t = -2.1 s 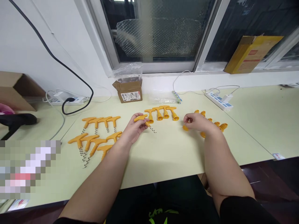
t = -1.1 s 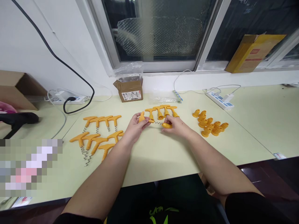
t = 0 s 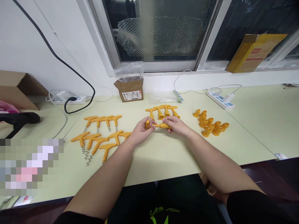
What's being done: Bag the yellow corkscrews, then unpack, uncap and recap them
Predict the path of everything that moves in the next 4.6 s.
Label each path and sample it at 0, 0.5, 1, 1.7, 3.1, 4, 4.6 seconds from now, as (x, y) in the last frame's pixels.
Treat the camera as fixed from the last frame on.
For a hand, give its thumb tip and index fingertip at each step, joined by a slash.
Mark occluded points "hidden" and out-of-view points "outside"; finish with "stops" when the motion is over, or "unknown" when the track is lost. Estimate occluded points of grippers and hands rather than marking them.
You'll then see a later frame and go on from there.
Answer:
yellow T-handle corkscrew: (149, 124) (149, 126) (148, 126) (148, 126) (179, 110) stops
yellow T-handle corkscrew: (125, 135) (125, 135) (125, 135) (125, 135) (125, 139) (146, 128) (143, 122)
yellow flared corkscrew cap: (164, 126) (164, 123) (162, 125) (163, 127) (181, 116) stops
yellow flared corkscrew cap: (197, 113) (197, 113) (197, 113) (197, 113) (197, 113) (189, 113) (168, 119)
left hand: (156, 127)/(150, 127) (157, 127)/(149, 130) (157, 128)/(146, 130) (157, 127)/(146, 130) (133, 135)/(130, 127) (149, 120)/(149, 120) (147, 118)/(145, 115)
right hand: (161, 120)/(165, 124) (163, 125)/(163, 120) (163, 117)/(166, 128) (161, 123)/(163, 126) (180, 113)/(179, 111) (188, 115)/(187, 108) (167, 121)/(162, 115)

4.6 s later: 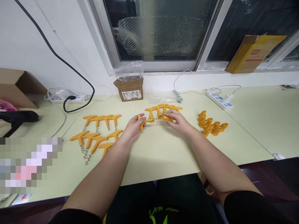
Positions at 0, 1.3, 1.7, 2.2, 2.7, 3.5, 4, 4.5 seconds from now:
yellow T-handle corkscrew: (143, 122) (146, 123) (146, 123) (146, 123) (147, 123) (150, 112) (145, 113) (144, 112)
yellow flared corkscrew cap: (168, 118) (163, 121) (161, 123) (161, 122) (161, 123) (155, 125) (139, 121) (142, 120)
left hand: (147, 117)/(145, 115) (155, 124)/(146, 121) (154, 125)/(146, 122) (155, 125)/(146, 121) (155, 125)/(148, 122) (156, 122)/(152, 119) (142, 122)/(141, 119) (136, 120)/(138, 113)
right hand: (167, 121)/(162, 114) (165, 123)/(162, 116) (163, 118)/(165, 124) (163, 120)/(163, 124) (161, 127)/(161, 121) (156, 122)/(157, 126) (158, 132)/(157, 128) (160, 135)/(157, 130)

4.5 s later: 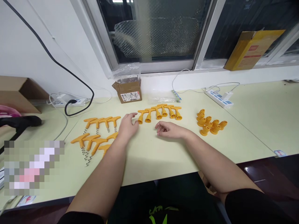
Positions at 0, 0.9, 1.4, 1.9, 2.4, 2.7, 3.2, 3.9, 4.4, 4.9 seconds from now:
yellow T-handle corkscrew: (114, 120) (126, 112) (141, 114) (139, 108) (138, 117) (138, 118) (140, 119) (145, 120) (150, 127) (146, 123)
yellow flared corkscrew cap: (200, 118) (200, 117) (201, 116) (200, 114) (172, 120) (162, 122) (162, 119) (162, 120) (163, 125) (158, 123)
left hand: (135, 121)/(136, 114) (124, 119)/(126, 114) (136, 120)/(138, 118) (139, 117)/(134, 112) (146, 119)/(138, 114) (147, 119)/(138, 117) (148, 119)/(139, 119) (152, 120)/(149, 116) (155, 130)/(155, 130) (152, 126)/(149, 126)
right hand: (158, 135)/(156, 130) (174, 116)/(174, 115) (203, 114)/(206, 112) (200, 115)/(205, 114) (172, 120)/(171, 116) (160, 124)/(162, 121) (162, 121)/(164, 117) (161, 123)/(162, 119) (162, 117)/(167, 124) (163, 121)/(164, 121)

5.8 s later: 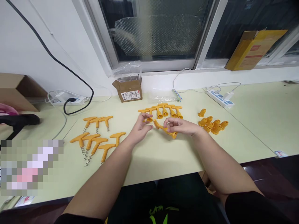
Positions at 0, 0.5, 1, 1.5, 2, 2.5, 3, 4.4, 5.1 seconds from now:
yellow T-handle corkscrew: (158, 126) (166, 121) (166, 120) (166, 120) (166, 120) (166, 120) hidden hidden hidden
yellow T-handle corkscrew: (118, 137) (118, 140) (122, 140) (140, 129) (144, 127) (141, 120) (144, 122) (148, 124) (147, 117)
yellow flared corkscrew cap: (202, 113) (202, 113) (202, 113) (202, 113) (198, 114) (180, 115) (163, 121) (164, 122) (160, 124)
left hand: (151, 125)/(149, 120) (129, 131)/(126, 125) (124, 138)/(128, 130) (145, 122)/(144, 120) (147, 119)/(145, 119) (149, 124)/(140, 115) (152, 125)/(144, 117) (156, 128)/(153, 119) (154, 120)/(144, 115)
right hand: (167, 131)/(165, 129) (166, 130)/(167, 127) (183, 112)/(184, 109) (201, 112)/(202, 110) (199, 115)/(200, 111) (181, 112)/(182, 108) (163, 125)/(163, 119) (166, 123)/(166, 121) (161, 129)/(164, 124)

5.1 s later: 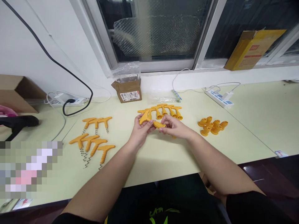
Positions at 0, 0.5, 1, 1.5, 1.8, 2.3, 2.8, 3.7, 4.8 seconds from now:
yellow T-handle corkscrew: (146, 118) (155, 128) (158, 126) stops
yellow T-handle corkscrew: (105, 151) (105, 151) (105, 151) (105, 151) (105, 151) (106, 151) (131, 133) (143, 118) (144, 122)
yellow flared corkscrew cap: (159, 125) (157, 141) (160, 136) stops
yellow flared corkscrew cap: (202, 123) (202, 123) (202, 123) (202, 123) (202, 123) (191, 124) (186, 114) (166, 118) (161, 121)
left hand: (153, 121)/(143, 116) (159, 131)/(154, 124) (163, 137)/(159, 130) (161, 136)/(158, 129) (149, 126)/(150, 128) (112, 153)/(108, 146) (134, 142)/(134, 125) (150, 120)/(146, 115) (153, 122)/(146, 122)
right hand: (160, 130)/(163, 125) (174, 137)/(171, 129) (170, 135)/(169, 127) (192, 115)/(194, 113) (202, 120)/(204, 116) (192, 124)/(192, 119) (186, 118)/(185, 112) (167, 123)/(166, 118) (161, 125)/(161, 120)

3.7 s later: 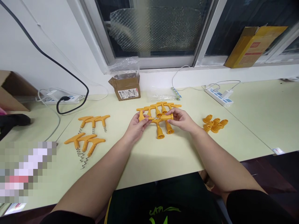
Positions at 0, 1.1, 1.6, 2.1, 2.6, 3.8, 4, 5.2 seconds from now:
yellow T-handle corkscrew: (143, 117) (144, 120) (145, 120) (146, 122) (146, 124) (174, 121) stops
yellow T-handle corkscrew: (95, 143) (95, 143) (95, 143) (95, 143) (95, 143) (95, 143) (95, 143) (102, 147)
yellow flared corkscrew cap: (167, 117) (162, 120) (163, 121) (162, 121) (165, 123) (184, 129) (180, 130) (179, 130)
left hand: (149, 119)/(145, 113) (153, 120)/(145, 120) (154, 120)/(147, 121) unknown
right hand: (167, 122)/(167, 116) (161, 124)/(161, 118) (162, 124)/(162, 120) (161, 120)/(163, 121) (161, 124)/(163, 122) (180, 129)/(179, 127) (177, 129)/(177, 127) (207, 130)/(208, 127)

